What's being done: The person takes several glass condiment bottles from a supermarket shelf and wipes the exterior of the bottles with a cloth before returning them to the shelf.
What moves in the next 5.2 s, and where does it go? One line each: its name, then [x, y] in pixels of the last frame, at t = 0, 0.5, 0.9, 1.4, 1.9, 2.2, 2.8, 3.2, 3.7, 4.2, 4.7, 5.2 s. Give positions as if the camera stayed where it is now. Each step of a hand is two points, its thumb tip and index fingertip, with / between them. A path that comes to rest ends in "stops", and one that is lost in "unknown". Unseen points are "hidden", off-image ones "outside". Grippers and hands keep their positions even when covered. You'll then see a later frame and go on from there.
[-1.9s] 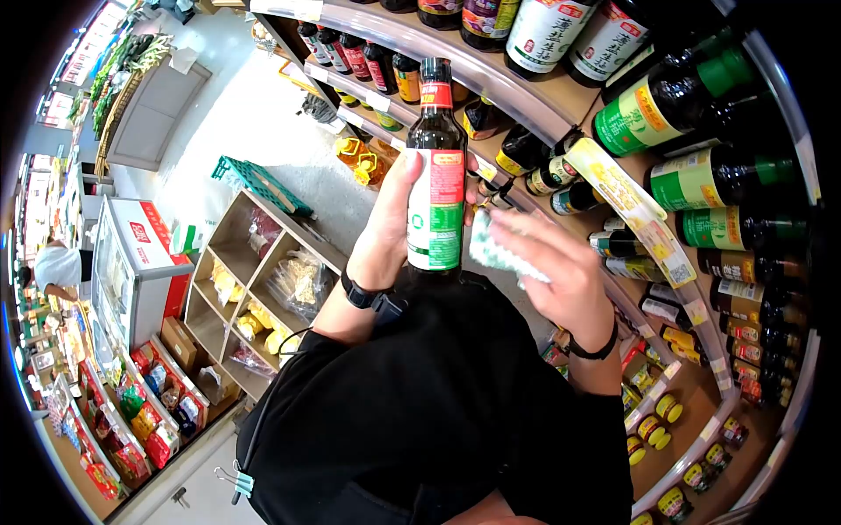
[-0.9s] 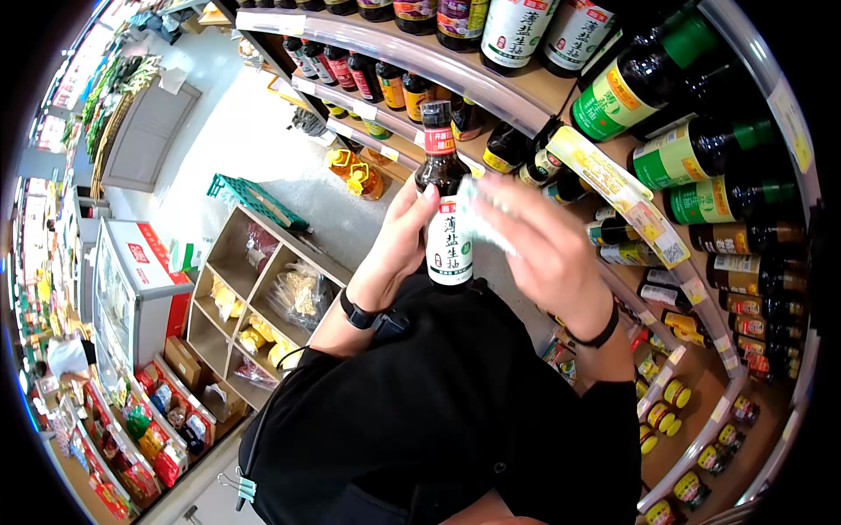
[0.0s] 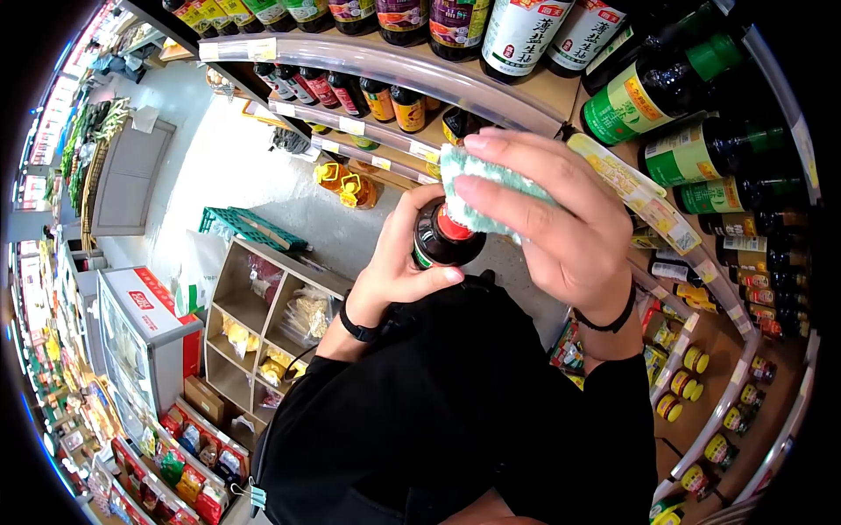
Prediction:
soy sauce bottle with white label and red neck band: [445, 236] [442, 227] [429, 208] [393, 186] [392, 186] [398, 203] [382, 187] [406, 201] [401, 187] [395, 198] [375, 189] [528, 206]
green and white cloth: [484, 188] [480, 149] [464, 177] [464, 279] [471, 210] [408, 167] [409, 235] [387, 148] [400, 266] [407, 219] [492, 260] [658, 235]
left hand: [459, 274]/[438, 183] [401, 209]/[463, 165] [386, 160]/[439, 155] [339, 135]/[399, 121] [341, 156]/[382, 136] [362, 172]/[395, 157] [360, 162]/[369, 143] [377, 179]/[398, 159] [381, 177]/[393, 148] [362, 182]/[383, 155] [333, 210]/[385, 136] [551, 225]/[537, 153]
right hand: [516, 200]/[470, 173] [475, 135]/[457, 94] [471, 176]/[457, 142] [479, 267]/[453, 246] [468, 207]/[455, 179] [405, 171]/[396, 136] [411, 243]/[389, 232] [396, 157]/[375, 131] [410, 273]/[388, 261] [416, 247]/[396, 223] [499, 267]/[484, 243] [626, 220]/[653, 192]

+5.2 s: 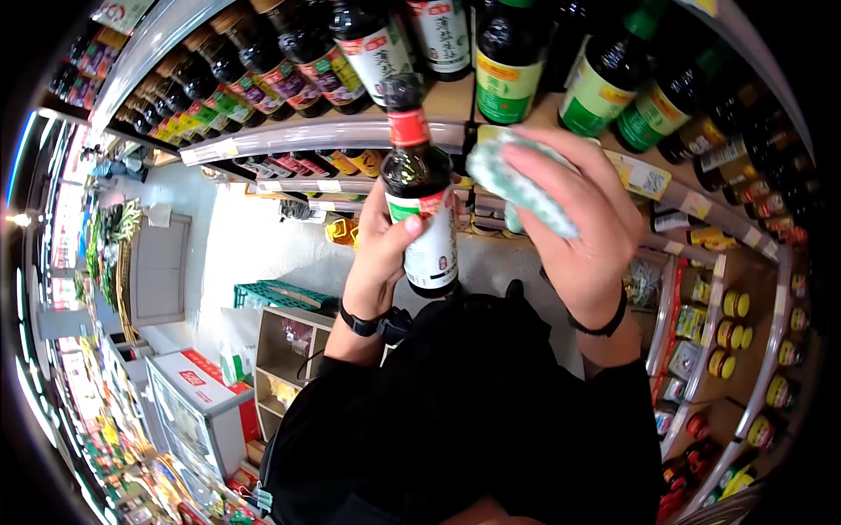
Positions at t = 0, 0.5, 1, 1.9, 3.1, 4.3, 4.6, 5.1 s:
soy sauce bottle with white label and red neck band: [422, 210] [422, 245] [406, 123] [419, 61] [422, 39] [433, 44] [435, 50] [426, 42]
green and white cloth: [515, 184] [482, 210] [520, 235] [555, 236] [537, 240] [560, 255] [553, 256] [548, 261]
left hand: [434, 220]/[426, 160] [413, 288]/[432, 194] [439, 145]/[373, 76] [443, 92]/[385, 13] [437, 42]/outside [403, 2]/outside [439, 21]/outside [415, 11]/outside
right hand: [484, 185]/[461, 149] [496, 214]/[467, 190] [524, 238]/[507, 209] [559, 237]/[548, 207] [541, 240]/[527, 214] [565, 253]/[552, 230] [558, 254]/[545, 229] [551, 261]/[539, 235]

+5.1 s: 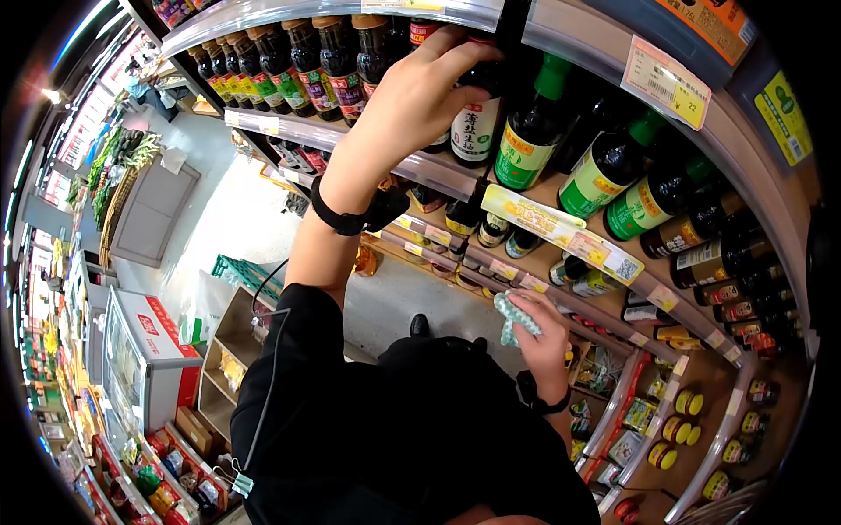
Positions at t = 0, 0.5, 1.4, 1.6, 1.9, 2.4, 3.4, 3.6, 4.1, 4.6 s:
green and white cloth: [514, 318] [514, 322] [557, 339] [560, 344] [565, 341] [564, 338] [480, 204] [456, 224] [462, 258] [463, 218]
soy sauce bottle with green cap and green-yellow label: [530, 135] [530, 135] [535, 136] [527, 135] [512, 146] [504, 230] [436, 286] [432, 294] [431, 307] [426, 280]
left hand: [481, 83]/[499, 49] [478, 86]/[501, 53] [554, 152]/[530, 72] [543, 153]/[521, 85] [531, 175]/[511, 113] [514, 245]/[493, 160] [414, 278]/[434, 231] [417, 298]/[425, 242] [408, 345]/[435, 273] [414, 288]/[425, 230]
right hand: [517, 318]/[513, 293] [519, 323]/[516, 296] [559, 340]/[561, 315] [561, 344]/[564, 320] [566, 338]/[567, 316] [567, 336]/[567, 313] [487, 205]/[471, 171] [469, 226]/[444, 199] [481, 259]/[450, 231] [474, 221]/[448, 187]

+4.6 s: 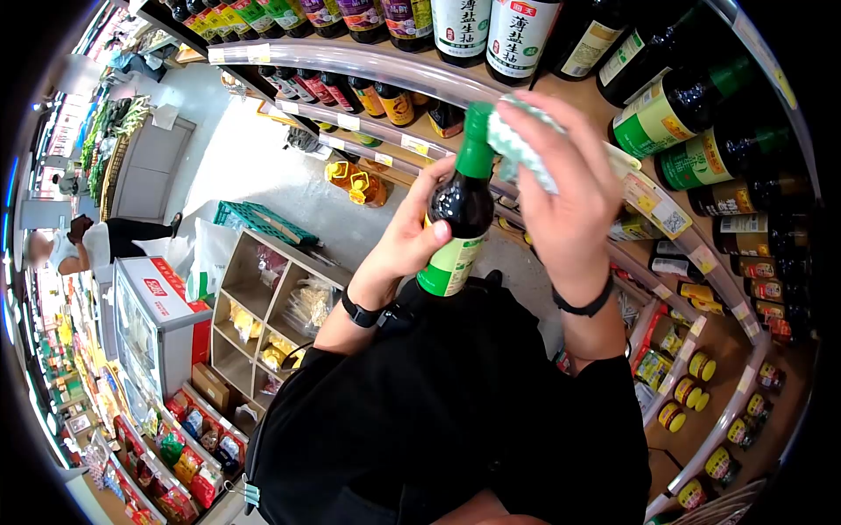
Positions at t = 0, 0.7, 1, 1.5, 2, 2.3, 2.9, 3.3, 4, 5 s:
green and white cloth: [523, 144] [466, 264] [450, 141] [429, 246] [413, 128] [400, 199] [375, 190] [430, 127] [488, 173] [384, 241]
soy sauce bottle with green cap and green-yellow label: [459, 218] [401, 185] [438, 197] [407, 197] [434, 217] [409, 203] [392, 177] [391, 198] [396, 216] [371, 177]
left hand: [452, 231]/[458, 158] [345, 146]/[420, 139] [392, 157]/[444, 148] [364, 162]/[427, 155] [392, 174]/[445, 181] [374, 179]/[404, 165] [411, 201]/[372, 153] [410, 222]/[363, 173] [413, 261]/[374, 178] [326, 154]/[382, 144]
right hand: [532, 149]/[507, 101] [478, 268]/[451, 253] [475, 150]/[442, 117] [444, 268]/[419, 253] [432, 141]/[403, 120] [417, 219]/[398, 202] [394, 221]/[368, 200] [446, 151]/[421, 129] [518, 182]/[454, 150] [389, 262]/[365, 251]

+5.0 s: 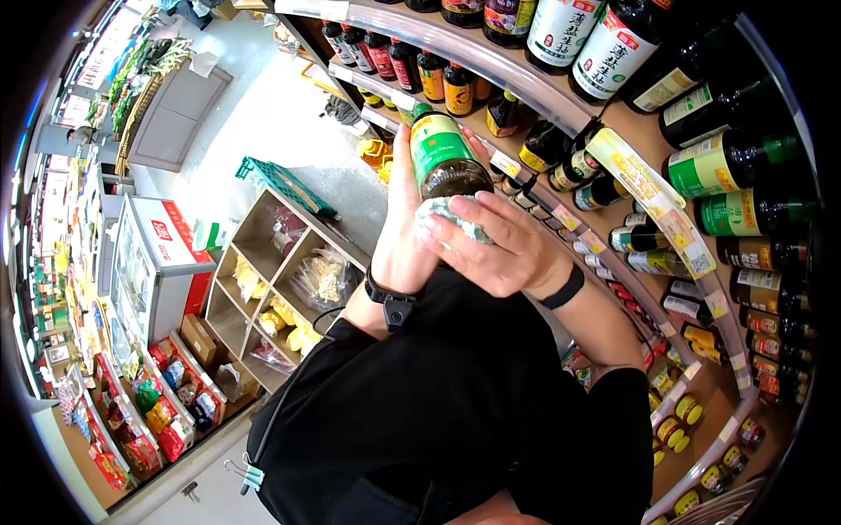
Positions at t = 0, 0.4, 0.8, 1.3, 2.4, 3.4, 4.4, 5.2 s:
green and white cloth: [453, 220] [491, 193] [494, 182] [491, 212] [559, 228] [645, 242] [646, 256] [638, 262]
soy sauce bottle with green cap and green-yellow label: [442, 155] [429, 165] [433, 162] [413, 142] [451, 140] [698, 128] [683, 104] [693, 108]
left hand: [401, 121]/[459, 126] [387, 127]/[438, 130] [385, 124]/[439, 123] [351, 114]/[411, 94] [400, 108]/[458, 95] [686, 169]/[701, 79] [691, 128]/[687, 55] [688, 113]/[725, 100]
right hand: [452, 243]/[434, 226] [486, 212]/[471, 195] [504, 185]/[484, 161] [485, 191]/[465, 162] [550, 244]/[544, 231] [650, 246]/[660, 211] [647, 263]/[661, 232] [637, 271]/[654, 237]

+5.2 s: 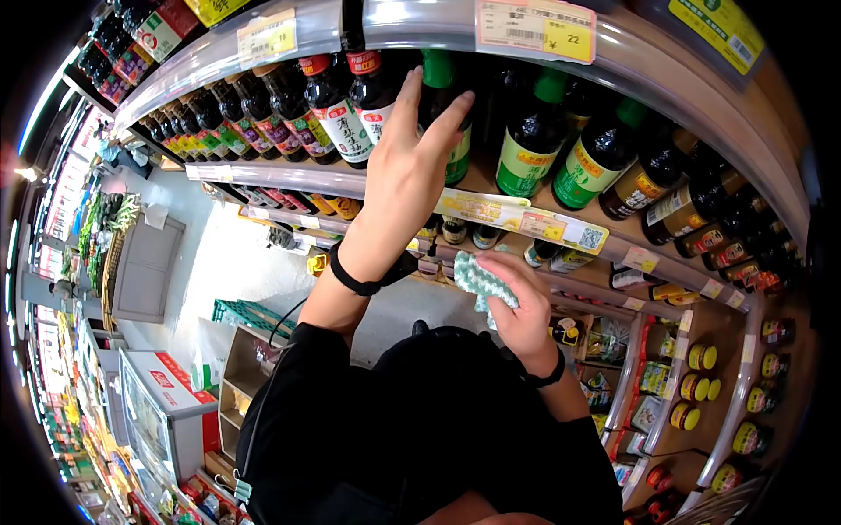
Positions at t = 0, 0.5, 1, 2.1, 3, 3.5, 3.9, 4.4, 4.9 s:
green and white cloth: [482, 283] [504, 287] [537, 298] [549, 302] [586, 318] [592, 330] [582, 330] [531, 300] [426, 250]
soy sauce bottle with green cap and green-yellow label: [532, 144] [532, 144] [532, 144] [532, 144] [532, 139] [513, 214] [509, 315] [445, 348] [382, 305]
left hand: [451, 133]/[468, 93] [433, 137]/[468, 104] [448, 146]/[475, 119] [450, 154]/[469, 125] [548, 181]/[498, 117] [538, 203]/[513, 170] [537, 367]/[511, 280] [466, 378]/[418, 324] [403, 351]/[375, 287]
right hand: [494, 289]/[480, 256] [515, 293]/[505, 260] [544, 301]/[538, 272] [556, 304]/[550, 275] [591, 322]/[590, 293] [599, 330]/[597, 304] [589, 330]/[581, 308] [540, 294]/[521, 271] [446, 249]/[405, 229]

